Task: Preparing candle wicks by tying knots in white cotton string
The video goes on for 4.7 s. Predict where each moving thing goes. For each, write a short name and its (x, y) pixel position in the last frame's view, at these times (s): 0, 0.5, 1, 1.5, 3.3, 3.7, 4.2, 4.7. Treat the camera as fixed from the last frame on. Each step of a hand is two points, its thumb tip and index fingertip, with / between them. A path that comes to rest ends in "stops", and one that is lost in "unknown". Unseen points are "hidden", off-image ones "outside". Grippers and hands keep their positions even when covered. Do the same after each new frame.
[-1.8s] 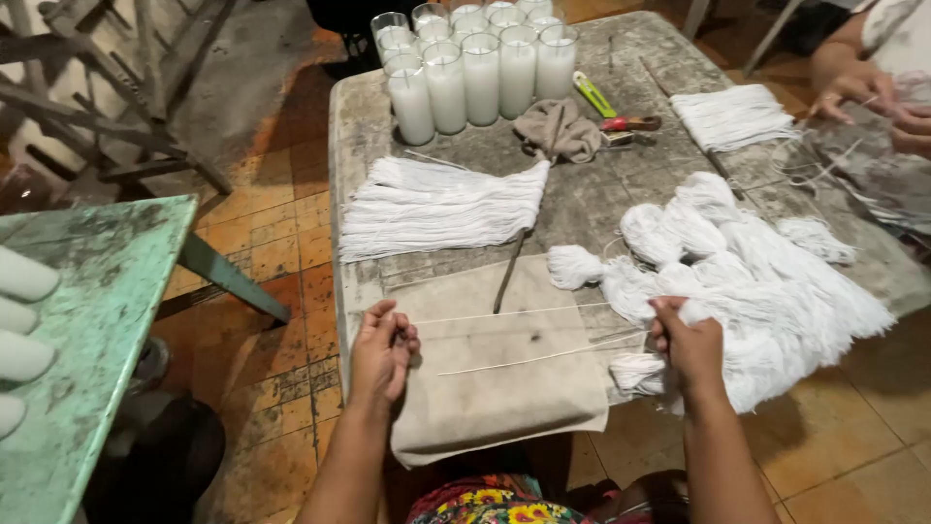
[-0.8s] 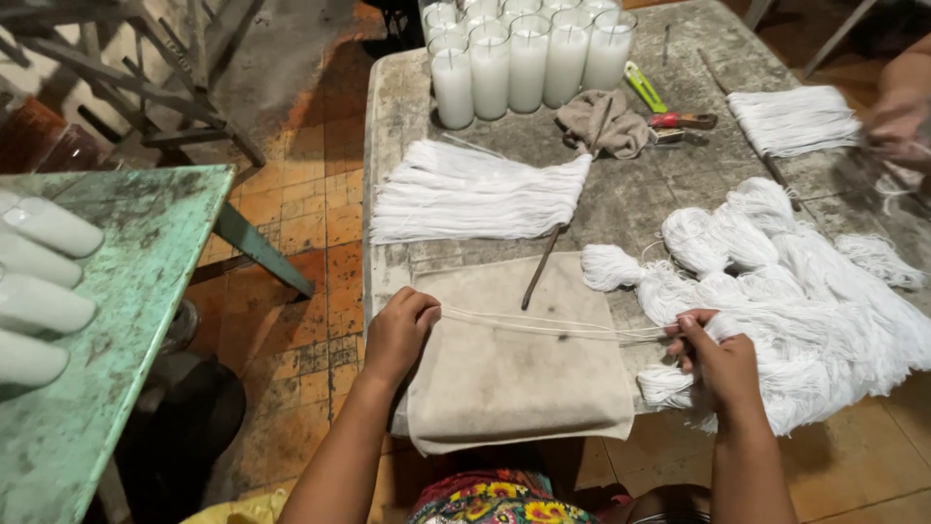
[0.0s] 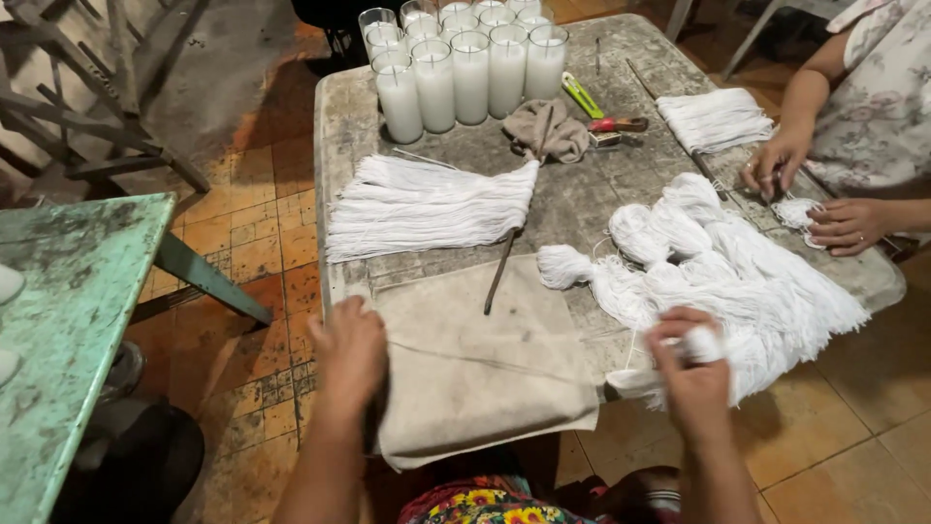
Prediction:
bundle of knotted white wicks: (684, 357) (610, 369) (563, 386) (593, 359) hidden (619, 353) (599, 321) (618, 331)
white cotton string: (516, 349) (505, 369) (510, 373) (525, 365) hidden hidden hidden hidden
white cotton string: hidden hidden hidden hidden hidden hidden (455, 252) (410, 364)
left hand: (367, 345)/(379, 337) (555, 367)/(558, 356) (568, 380)/(565, 377) (553, 364)/(549, 362) (548, 277)/(545, 274) (549, 273)/(545, 272) (310, 201)/(306, 216) (486, 328)/(489, 284)
right hand: (648, 339)/(657, 337) (564, 362)/(566, 362) (544, 365)/(534, 366) (564, 351)/(557, 354) outside/(742, 501) (600, 285)/(608, 265) (568, 303)/(591, 251) (562, 315)/(564, 299)

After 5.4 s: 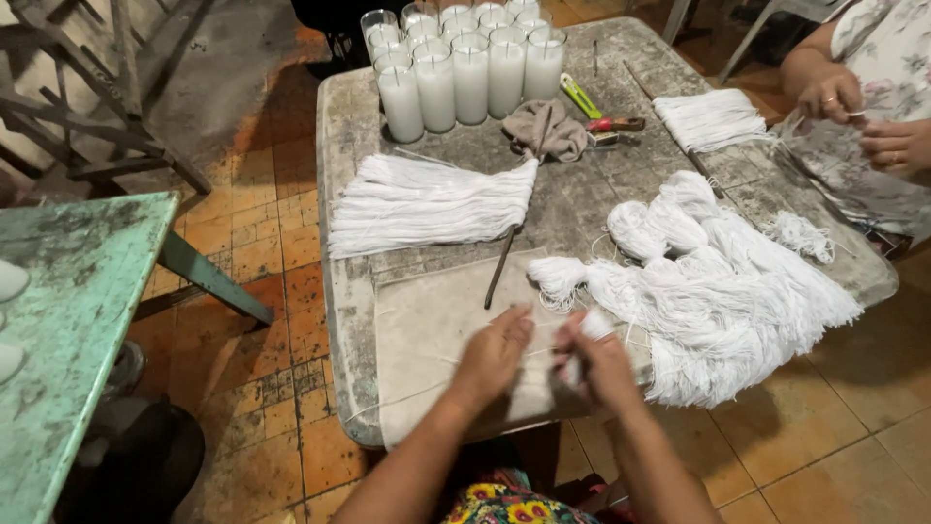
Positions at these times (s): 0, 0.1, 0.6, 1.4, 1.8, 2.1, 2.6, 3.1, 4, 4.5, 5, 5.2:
bundle of knotted white wicks: (585, 349) (605, 365) (641, 360) (637, 363) (654, 368) (741, 337) (581, 362) (610, 360) (609, 344) (622, 346) (590, 371) (656, 380)
white cotton string: (465, 378) (547, 345) (540, 337) (533, 339) (546, 338) (558, 336) (488, 343) (509, 344) (534, 335) (539, 338) (525, 346) (618, 330)
left hand: (528, 324)/(529, 323) (502, 326)/(493, 343) (396, 333)/(396, 332) (430, 347)/(426, 345) (438, 357)/(427, 353) (425, 348)/(420, 340) (543, 346)/(555, 319) (545, 346)/(547, 343) (558, 330)/(559, 322) (562, 334)/(562, 334) (577, 335)/(579, 333) (581, 323)/(582, 327)
right hand: (566, 331)/(567, 340) (610, 314)/(612, 329) (672, 292)/(671, 303) (664, 297)/(659, 296) (684, 298)/(684, 288) (729, 305)/(749, 288) (547, 358)/(553, 318) (558, 348)/(580, 310) (574, 339)/(568, 338) (576, 337)/(577, 329) (578, 372)/(566, 363) (734, 346)/(749, 362)

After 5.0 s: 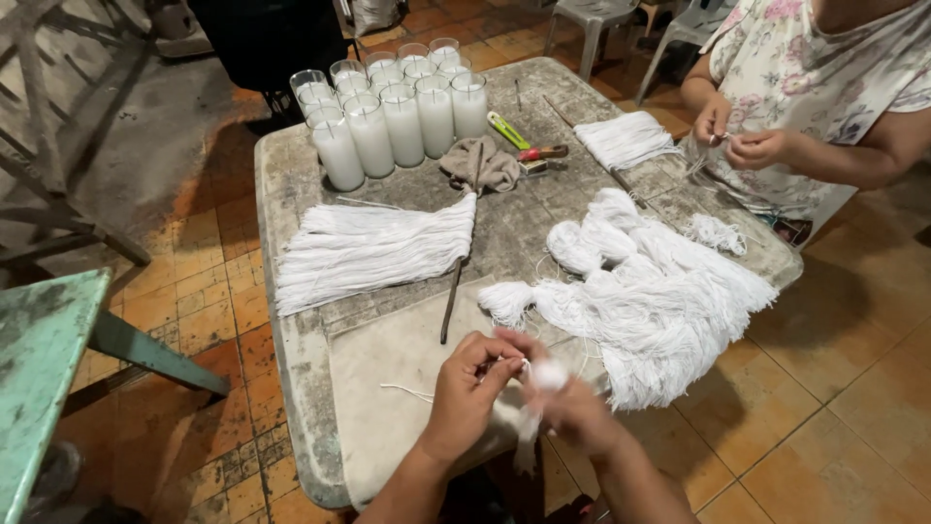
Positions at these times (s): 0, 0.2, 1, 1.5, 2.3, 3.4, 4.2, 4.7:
bundle of knotted white wicks: (538, 396) (605, 393) (570, 325) (580, 329) (564, 398) (585, 387) (629, 361) (531, 377)
white cotton string: (473, 381) (562, 351) hidden hidden hidden hidden hidden hidden
white cotton string: hidden hidden hidden (319, 335) (466, 370) (480, 361) (479, 368) (450, 397)
left hand: (520, 362)/(522, 360) (525, 349)/(527, 353) (518, 322)/(516, 325) (137, 363)/(170, 329) (339, 354)/(349, 347) (377, 402)/(373, 403) (346, 391)/(344, 369) (492, 384)/(492, 374)
right hand: (527, 399)/(515, 391) (667, 349)/(682, 362) (556, 330)/(556, 295) (549, 332)/(558, 298) (577, 324)/(570, 326) (604, 323)/(599, 317) (594, 343)/(595, 332) (491, 381)/(496, 382)

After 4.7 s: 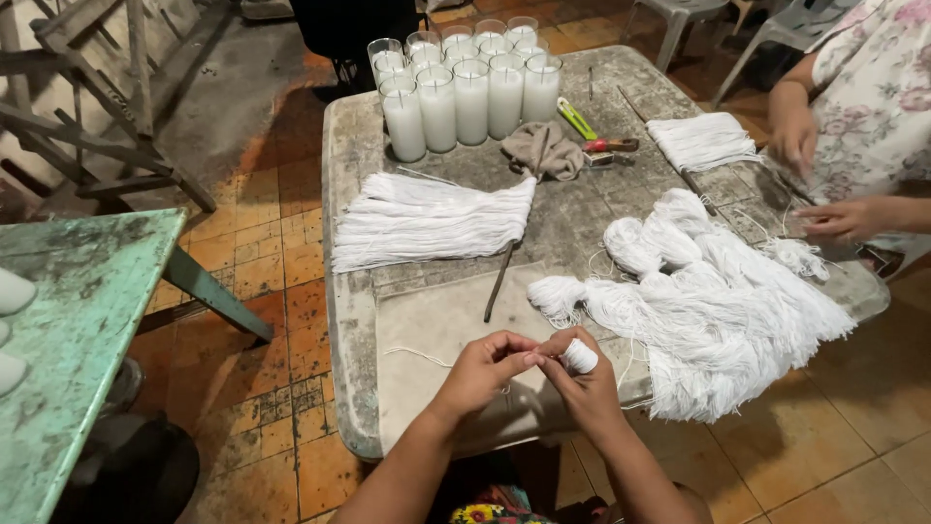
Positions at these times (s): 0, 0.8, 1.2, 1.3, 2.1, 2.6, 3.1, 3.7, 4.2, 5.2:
bundle of knotted white wicks: (579, 357) (584, 351) (550, 383) (570, 356) (584, 360) (584, 383) (797, 313) (624, 291) (644, 306) (633, 371)
white cotton string: (495, 364) (502, 357) (504, 355) (505, 352) (514, 353) (475, 370) hidden hidden hidden hidden
left hand: (537, 358)/(537, 349) (538, 351)/(536, 350) (536, 342)/(534, 344) (528, 337)/(528, 333) (539, 348)/(535, 350) (553, 351)/(551, 352) (550, 326)/(548, 324) (553, 288)/(546, 285) (226, 257)/(225, 262) (385, 324)/(385, 315)
right hand: (538, 354)/(542, 356) (551, 349)/(545, 350) (535, 350)/(531, 352) (540, 349)/(538, 351) (561, 343)/(556, 346) (568, 392)/(574, 351) (817, 323)/(812, 295) (606, 280)/(599, 266) (615, 288)/(612, 280) (645, 299)/(644, 298)

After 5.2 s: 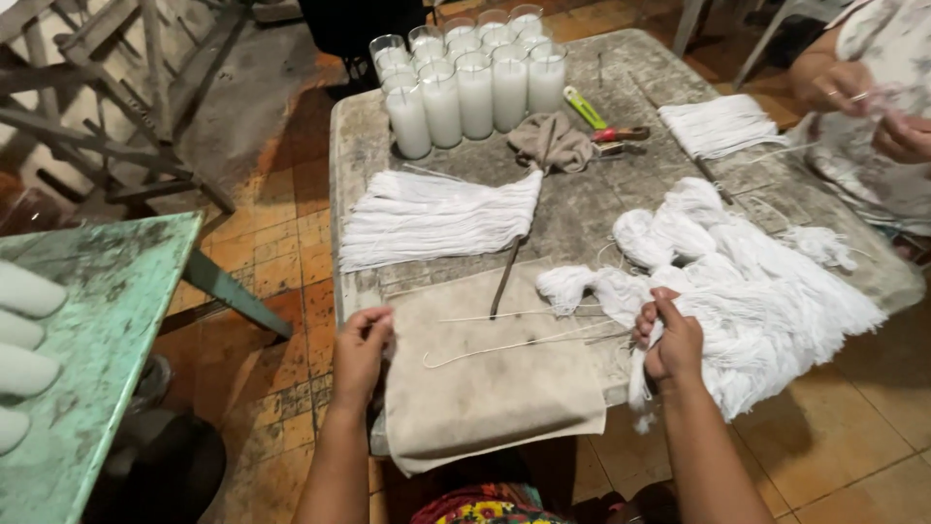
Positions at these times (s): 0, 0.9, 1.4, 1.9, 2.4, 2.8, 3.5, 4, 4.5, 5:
bundle of knotted white wicks: (643, 364) (640, 367) (641, 364) (703, 350) (597, 366) (581, 377) (598, 366) (605, 366) (573, 386) (759, 391)
white cotton string: (524, 335) (525, 334) (537, 331) (534, 325) (491, 349) (486, 348) (521, 364) (529, 357) (517, 367) (597, 355)
left hand: (391, 319)/(391, 310) (428, 337)/(425, 337) (447, 323)/(438, 323) (407, 330)/(397, 330) (557, 373)/(561, 346) (552, 362)/(552, 359) (555, 362)/(554, 358) (553, 355)/(548, 357) (555, 355)/(557, 353) (537, 351)/(540, 349)
right hand: (655, 290)/(654, 289) (655, 295)/(650, 295) (653, 297)/(650, 297) (671, 343)/(672, 344) (556, 363)/(568, 352) (566, 356)/(554, 360) (570, 355)/(565, 359) (563, 356)/(562, 354) (550, 392)/(535, 350) (889, 361)/(913, 344)

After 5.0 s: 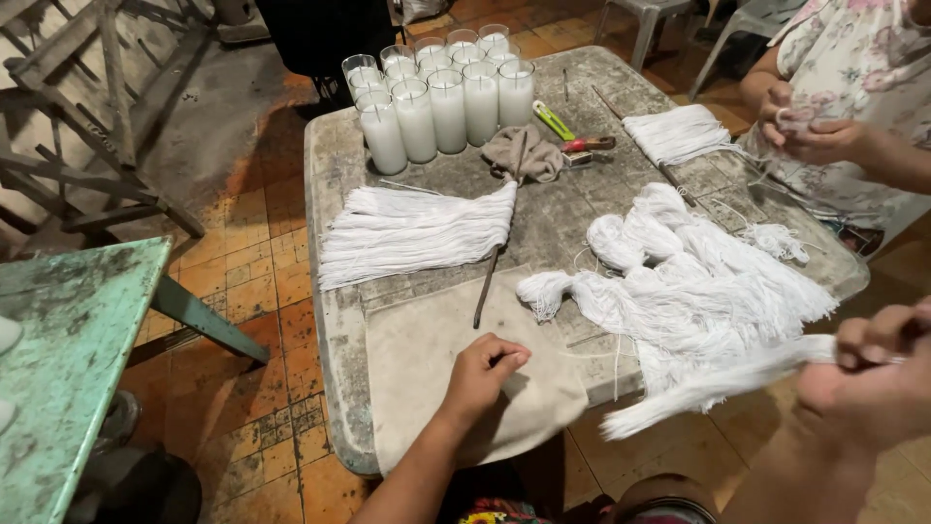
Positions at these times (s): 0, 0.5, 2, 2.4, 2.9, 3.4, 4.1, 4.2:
bundle of knotted white wicks: (735, 378) (576, 306) (611, 316) (571, 360) (633, 381) (628, 376) stops
white cotton string: hidden hidden (380, 314) (454, 367) (521, 337) (519, 337) (526, 336) (526, 335)
left hand: (523, 356)/(526, 354) (523, 355)/(534, 349) (308, 319)/(316, 304) (509, 333)/(510, 329) (362, 339)/(361, 328) (421, 339)/(419, 337) (437, 337)/(430, 337) (437, 336)/(428, 337)
right hand: (847, 340)/(866, 323) (545, 317)/(552, 307) (573, 312)/(573, 297) (539, 366)/(535, 362) (648, 308)/(643, 308) stops

